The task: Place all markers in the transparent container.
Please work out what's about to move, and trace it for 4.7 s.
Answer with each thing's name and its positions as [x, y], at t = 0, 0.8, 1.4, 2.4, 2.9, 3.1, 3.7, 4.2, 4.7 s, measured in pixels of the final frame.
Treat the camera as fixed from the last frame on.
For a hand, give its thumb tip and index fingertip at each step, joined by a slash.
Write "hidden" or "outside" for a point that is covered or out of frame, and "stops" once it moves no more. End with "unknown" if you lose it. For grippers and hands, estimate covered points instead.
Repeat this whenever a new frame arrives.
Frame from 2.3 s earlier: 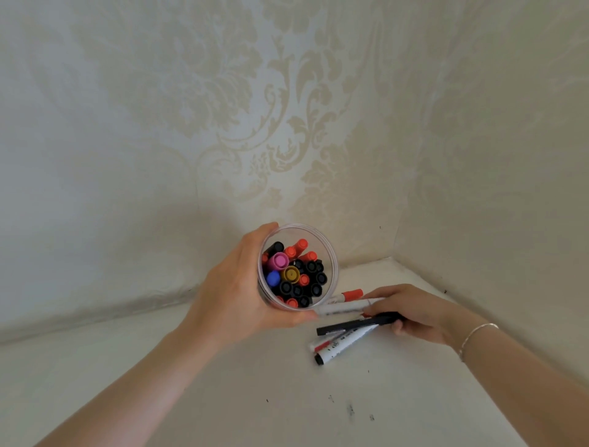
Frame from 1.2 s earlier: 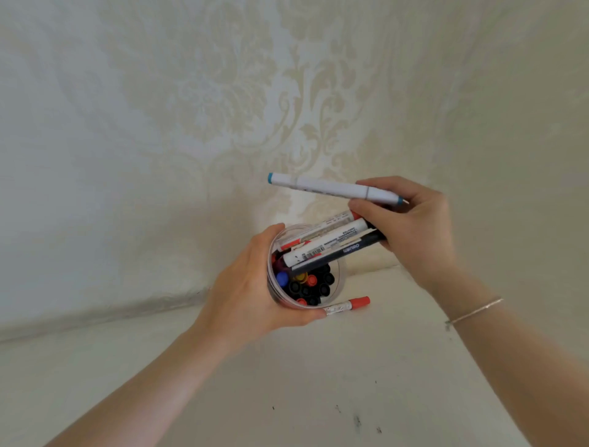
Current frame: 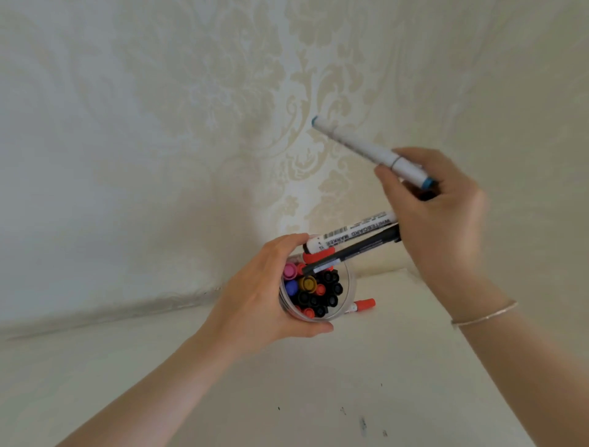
transparent round container of markers: [317, 284] [322, 289] [320, 285] [309, 289] [314, 276] [314, 276] [312, 273] [317, 281] [309, 273]
white marker with blue ends: [373, 152] [315, 198] [312, 171] [331, 134] [375, 101] [384, 101] [359, 111] [286, 194] [357, 210]
slim black marker: [354, 250] [325, 286] [321, 266] [271, 232] [328, 216] [339, 215] [337, 228] [319, 252] [303, 244]
white whiteboard marker with black cap: [353, 231] [322, 253] [316, 259] hidden hidden hidden hidden hidden hidden
left hand: [333, 339]/[317, 239] [341, 345]/[323, 243] [337, 344]/[318, 242] [341, 334]/[323, 227] [331, 336]/[309, 254] [330, 337]/[306, 256] [328, 334]/[303, 259] [330, 340]/[307, 259] [325, 332]/[304, 250]
right hand: [386, 167]/[388, 156] [328, 200]/[331, 198] [327, 178]/[330, 180] [338, 152]/[337, 159] [387, 121]/[390, 124] [396, 121]/[403, 122] [372, 133]/[382, 123] [306, 201]/[307, 206] [367, 184]/[375, 190]

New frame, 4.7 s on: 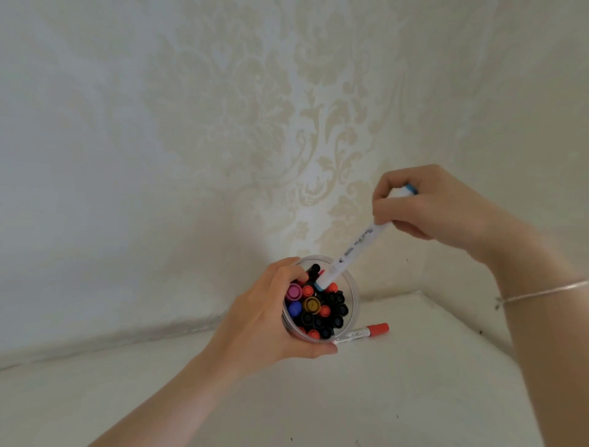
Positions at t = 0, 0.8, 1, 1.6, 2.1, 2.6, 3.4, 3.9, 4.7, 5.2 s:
transparent round container of markers: [319, 300] [306, 293] [308, 295] [325, 318] [315, 318] [303, 311] [296, 306] [307, 303] stops
white marker with blue ends: [365, 239] [308, 264] [304, 270] [320, 287] [297, 282] hidden hidden [292, 273] [296, 274] [290, 271]
white marker with red cap: [358, 335] [358, 335] [358, 335] [358, 335] [358, 335] [358, 335] [358, 335] [352, 336] [337, 218] [320, 255]
left hand: [337, 360]/[315, 277] [332, 349]/[301, 260] [331, 350]/[301, 261] [344, 369]/[317, 277] [334, 369]/[302, 277] [326, 367]/[298, 264] [322, 358]/[293, 259] [323, 362]/[297, 262] [327, 365]/[304, 264] [325, 366]/[290, 252]
right hand: [374, 214]/[382, 219] [302, 256]/[304, 254] [308, 262]/[301, 258] [336, 298]/[329, 284] [326, 293]/[299, 289] [301, 287]/[288, 279] [300, 288]/[286, 282] [376, 340]/[354, 326] [335, 201]/[340, 205] [314, 240]/[324, 244]

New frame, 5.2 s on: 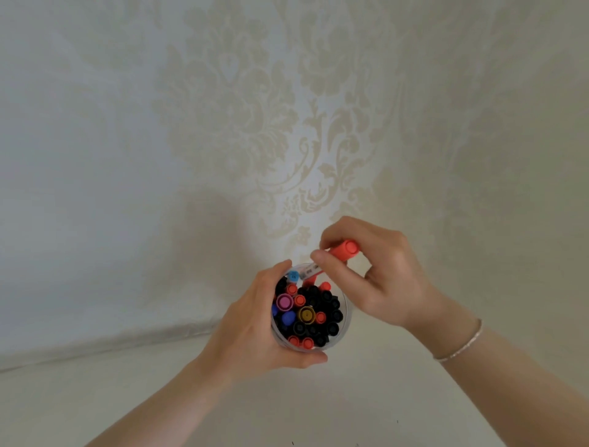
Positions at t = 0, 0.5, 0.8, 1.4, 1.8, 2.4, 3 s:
transparent round container of markers: [311, 309] [311, 308] [311, 308] [306, 309] [307, 312] [299, 304] [302, 298]
white marker with red cap: [327, 261] [324, 263] [318, 270] [298, 278] [300, 278] [292, 266] [294, 267]
left hand: [327, 369]/[293, 257] [328, 369]/[294, 259] [326, 367]/[294, 259] [325, 365]/[294, 258] [323, 367]/[293, 260] [320, 359]/[285, 257] [320, 353]/[290, 253]
right hand: [317, 246]/[327, 249] [317, 249]/[324, 254] [310, 271]/[311, 272] [303, 267]/[285, 276] [300, 261]/[283, 268] [295, 272]/[278, 269] [298, 269]/[283, 270]

